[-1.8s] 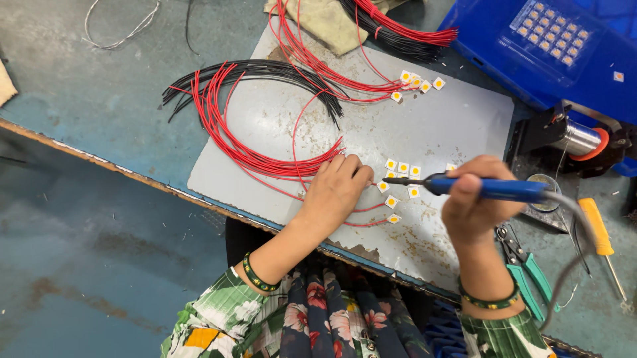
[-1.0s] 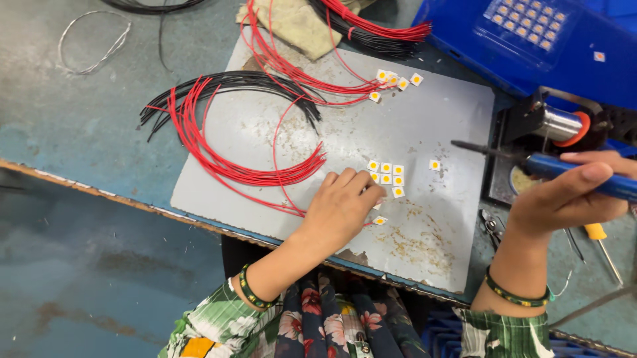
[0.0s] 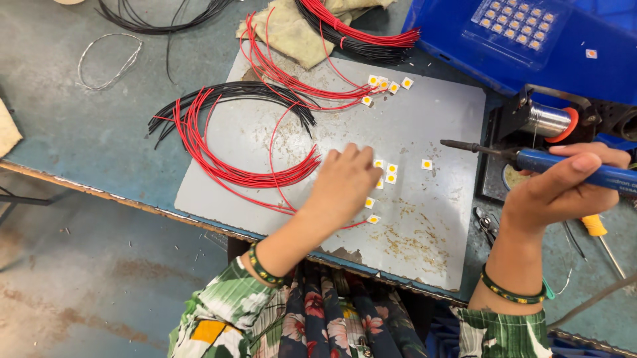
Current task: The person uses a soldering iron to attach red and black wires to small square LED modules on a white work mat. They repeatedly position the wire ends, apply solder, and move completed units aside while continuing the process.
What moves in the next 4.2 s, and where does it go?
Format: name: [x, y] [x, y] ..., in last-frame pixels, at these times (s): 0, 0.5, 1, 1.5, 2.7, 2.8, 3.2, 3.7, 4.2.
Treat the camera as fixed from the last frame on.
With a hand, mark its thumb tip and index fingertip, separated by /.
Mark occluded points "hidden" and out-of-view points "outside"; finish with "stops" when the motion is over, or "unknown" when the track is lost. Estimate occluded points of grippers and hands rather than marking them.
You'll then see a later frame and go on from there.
blue soldering iron: [542, 162] [528, 163] [512, 169] [486, 176] [495, 177] [495, 177] [498, 178] [461, 173] [419, 176]
square LED module: [379, 183] [367, 176] [367, 176] [367, 176] [376, 195] [376, 195] [362, 198] stops
square LED module: hidden [377, 180] [377, 180] [377, 180] [377, 180] [377, 180] [356, 184] stops
red wire: hidden [307, 162] [318, 173] [289, 193] [290, 190] [293, 189] [335, 213] stops
left hand: [364, 184]/[370, 180] [309, 168]/[301, 162] [331, 174]/[325, 172] [360, 193]/[353, 189] [368, 196]/[361, 190] [372, 196]/[367, 191] [351, 181]/[347, 177] [341, 185]/[339, 179] [340, 182]/[343, 178]
right hand: [591, 161]/[556, 163] [574, 162]/[544, 162] [551, 163]/[526, 163] [503, 172]/[493, 167] [515, 175]/[504, 165] [516, 175]/[505, 165] [518, 173]/[507, 165] [469, 168]/[467, 162] [413, 170]/[421, 167]

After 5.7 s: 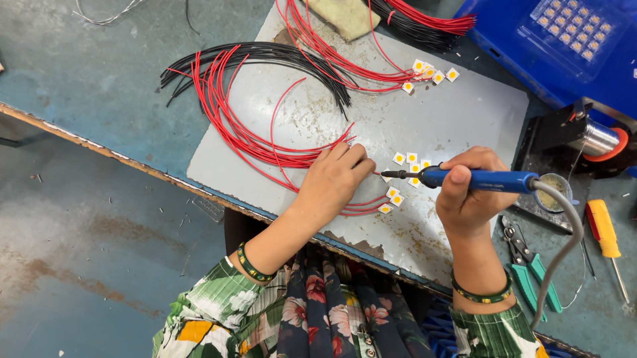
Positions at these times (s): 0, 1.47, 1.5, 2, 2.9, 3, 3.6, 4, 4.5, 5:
blue soldering iron: [455, 178] [469, 182] [475, 181] [492, 178] [555, 158] [553, 158] [539, 152] [535, 153] [503, 161] [478, 172]
square LED module: [386, 176] [386, 176] [386, 176] [386, 176] [394, 201] [385, 194] stops
square LED module: [399, 158] [399, 158] [399, 158] [399, 158] hidden hidden [378, 175] stops
red wire: [375, 173] [370, 176] [370, 176] [373, 175] [358, 190] [364, 198] stops
red wire: hidden hidden hidden hidden hidden hidden hidden hidden [333, 138] [363, 172]
left hand: [362, 176]/[369, 168] [368, 175]/[371, 169] [368, 175]/[371, 169] [367, 175]/[370, 170] [389, 188]/[408, 180] [383, 187]/[400, 183] [367, 179]/[363, 164] [336, 139]/[332, 127] [335, 136]/[328, 134] [361, 174]/[359, 168]
right hand: [456, 165]/[452, 171] [473, 175]/[470, 169] [479, 175]/[475, 169] [504, 174]/[499, 166] [584, 164]/[562, 149] [580, 164]/[558, 149] [569, 154]/[546, 143] [566, 154]/[540, 146] [525, 159]/[505, 153] [495, 168]/[480, 161]

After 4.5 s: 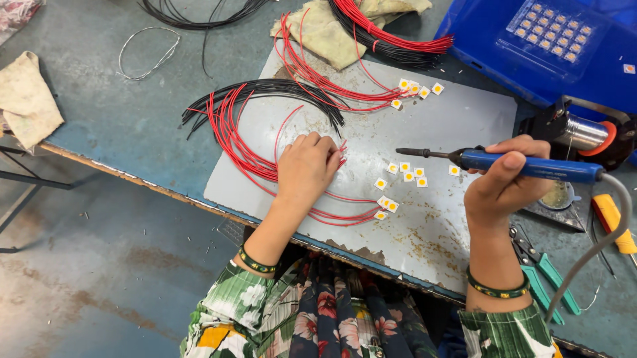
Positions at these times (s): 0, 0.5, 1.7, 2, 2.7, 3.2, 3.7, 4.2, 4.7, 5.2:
blue soldering iron: [495, 162] [471, 174] [448, 183] [441, 185] [458, 179] [447, 179] [447, 178] [433, 177] [462, 173] [542, 167]
square LED module: [380, 184] [380, 184] [380, 184] [380, 184] [380, 184] [380, 184] [380, 184] [380, 184] [380, 184] [391, 199]
red wire: [336, 156] [364, 181] [365, 182] [365, 181] [362, 182] [362, 182] [362, 181] [360, 182] [360, 182] [368, 195]
left hand: [338, 154]/[332, 152] [364, 186]/[361, 181] [369, 192]/[366, 187] [371, 191]/[367, 187] [373, 191]/[368, 185] [372, 191]/[369, 184] [373, 190]/[370, 183] [375, 190]/[371, 184] [375, 190]/[371, 184] [373, 203]/[377, 198]
right hand: [511, 157]/[498, 154] [483, 168]/[474, 164] [449, 180]/[447, 176] [435, 179]/[439, 177] [456, 173]/[458, 168] [445, 174]/[446, 170] [445, 168]/[446, 170] [423, 160]/[435, 170] [462, 159]/[465, 165] [584, 157]/[551, 165]

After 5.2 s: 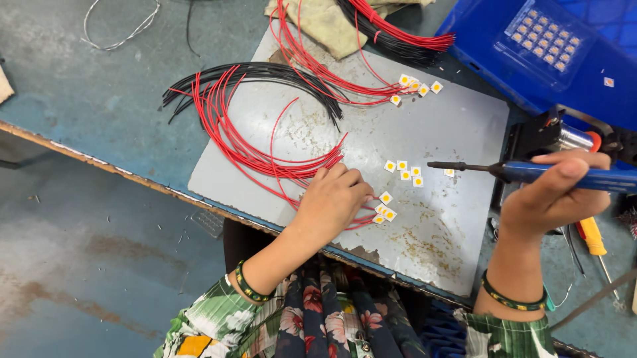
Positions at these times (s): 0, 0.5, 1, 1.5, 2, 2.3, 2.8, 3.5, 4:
blue soldering iron: [532, 173] [538, 174] [536, 174] [532, 167] [522, 168] [517, 172] [497, 159] [461, 162] [449, 165]
square LED module: [390, 166] [389, 166] [381, 169] [373, 173] stops
red wire: [372, 197] [360, 197] [347, 198] stops
red wire: hidden hidden hidden hidden [332, 148] [335, 151] [355, 167] [361, 172] [365, 175]
left hand: [364, 199]/[369, 194] [380, 177]/[383, 162] [373, 186]/[377, 173] [352, 156]/[341, 140] [338, 149]/[331, 136] [349, 154]/[344, 150] [357, 177]/[358, 160] [354, 177]/[355, 171] [362, 178]/[358, 172]
right hand: [576, 167]/[539, 171] [575, 169]/[540, 170] [571, 166]/[535, 169] [574, 164]/[536, 169] [550, 163]/[526, 164] [548, 166]/[523, 167] [521, 148]/[494, 154] [480, 150]/[463, 157] [460, 152]/[450, 157]

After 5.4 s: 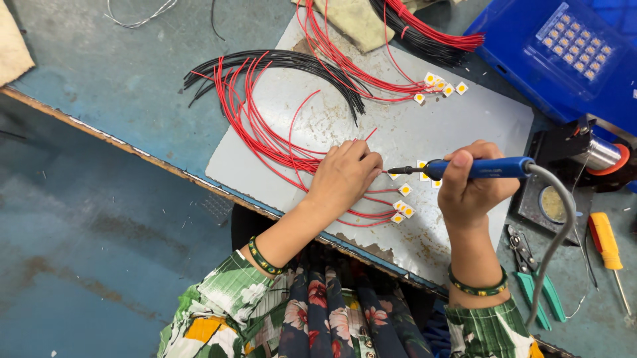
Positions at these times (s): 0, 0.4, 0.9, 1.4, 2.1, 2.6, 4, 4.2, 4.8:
blue soldering iron: [456, 169] [472, 171] [477, 169] [501, 163] [502, 161] [503, 160] [532, 185] [530, 186] [521, 181]
red wire: [384, 171] [384, 171] [384, 171] [342, 168] [342, 168] [342, 168] hidden hidden hidden
bunch of red wires with LED modules: hidden hidden hidden [341, 204] [341, 204] [341, 204] [334, 181] [352, 143] [344, 25]
left hand: [379, 173]/[376, 166] [379, 173]/[375, 166] [379, 174]/[376, 170] [339, 293]/[334, 289] [328, 222]/[326, 206] [322, 267]/[323, 246] [346, 191]/[349, 182] [347, 150]/[345, 139] unknown
right hand: [461, 151]/[458, 162] [481, 157]/[474, 163] [489, 157]/[478, 163] [535, 152]/[505, 158] [532, 149]/[503, 155] [542, 149]/[505, 154] [572, 182]/[532, 179] [566, 184]/[531, 181] [560, 176]/[520, 177]

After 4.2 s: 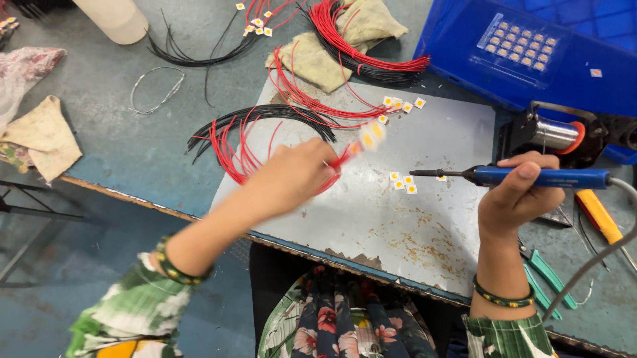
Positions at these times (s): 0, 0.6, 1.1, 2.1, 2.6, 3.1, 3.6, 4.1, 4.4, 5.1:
blue soldering iron: [505, 176] [497, 173] [513, 174] [565, 164] [529, 171] [513, 188] [525, 190] [508, 193] [485, 202] [480, 205]
square LED module: hidden hidden hidden hidden [393, 198] [393, 198] [394, 201] [389, 213] stops
red wire: hidden hidden hidden hidden [320, 176] [360, 198] [334, 196] [311, 203] [313, 205] [310, 209]
bunch of red wires with LED modules: [328, 167] [301, 79] outside [329, 108] stops
right hand: [532, 167]/[509, 172] [525, 161]/[499, 170] [542, 164]/[512, 171] [599, 168]/[578, 158] [563, 171]/[534, 167] [546, 185]/[521, 182] [566, 189]/[543, 182] [542, 191]/[518, 185] [509, 198]/[491, 190] [499, 203]/[482, 193]

